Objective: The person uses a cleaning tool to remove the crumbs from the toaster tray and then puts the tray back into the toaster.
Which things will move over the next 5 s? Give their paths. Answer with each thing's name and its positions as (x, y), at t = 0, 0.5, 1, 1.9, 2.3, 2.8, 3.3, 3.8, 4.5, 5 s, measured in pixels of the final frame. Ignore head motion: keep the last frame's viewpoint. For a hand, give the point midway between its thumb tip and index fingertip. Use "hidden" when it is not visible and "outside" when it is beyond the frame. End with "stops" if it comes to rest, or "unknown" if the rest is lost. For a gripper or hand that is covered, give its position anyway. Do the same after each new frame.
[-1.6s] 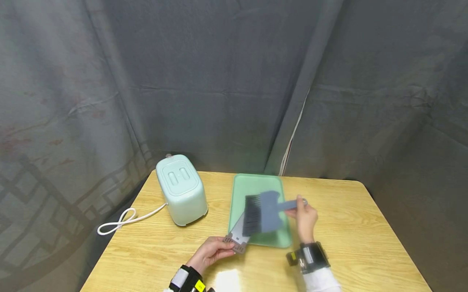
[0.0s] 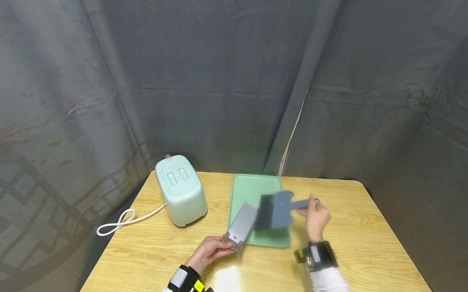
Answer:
blue hand brush with dark bristles: (282, 209) (291, 206) (285, 201) (262, 214) (272, 212) (277, 211) (284, 208) (290, 206) (296, 203) (295, 196)
gray metal toaster crumb tray: (242, 226) (242, 226) (242, 228) (235, 234) (240, 231) (242, 230) stops
right hand: (313, 201) (324, 200) (319, 194) (291, 201) (300, 200) (307, 200) (316, 200) (321, 200) (330, 199) (332, 194)

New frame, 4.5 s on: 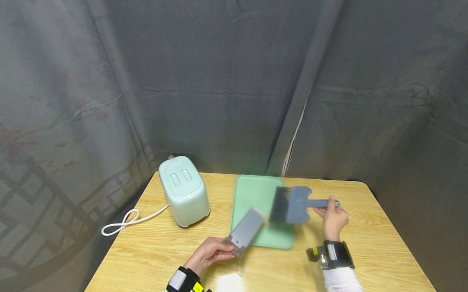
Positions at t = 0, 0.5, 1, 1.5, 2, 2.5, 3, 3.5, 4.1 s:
blue hand brush with dark bristles: (298, 204) (298, 197) (279, 203) (269, 207) (267, 210) (276, 211) (280, 211) (285, 211) (290, 211)
right hand: (333, 200) (335, 195) (313, 197) (300, 200) (298, 202) (306, 205) (312, 205) (316, 206) (323, 207)

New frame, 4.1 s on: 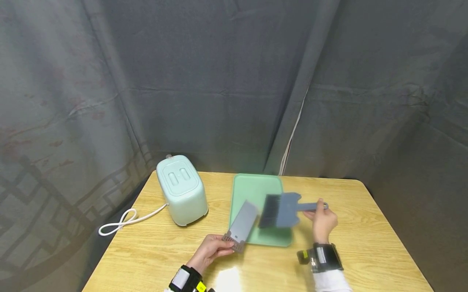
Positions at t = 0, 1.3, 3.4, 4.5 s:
blue hand brush with dark bristles: (288, 209) (309, 199) hidden (343, 235)
right hand: (321, 205) (347, 212) unknown

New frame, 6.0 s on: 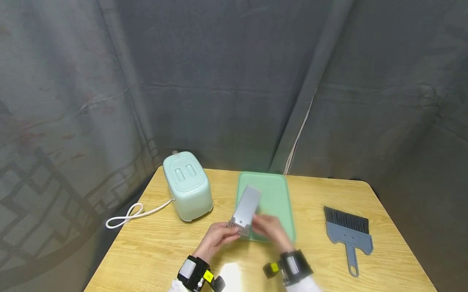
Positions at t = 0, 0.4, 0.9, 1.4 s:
gray metal toaster crumb tray: (245, 210) (242, 211) (229, 216) (222, 230)
left hand: (240, 230) (237, 231) (227, 238) (198, 217)
right hand: (256, 220) (243, 232) (233, 239) (228, 251)

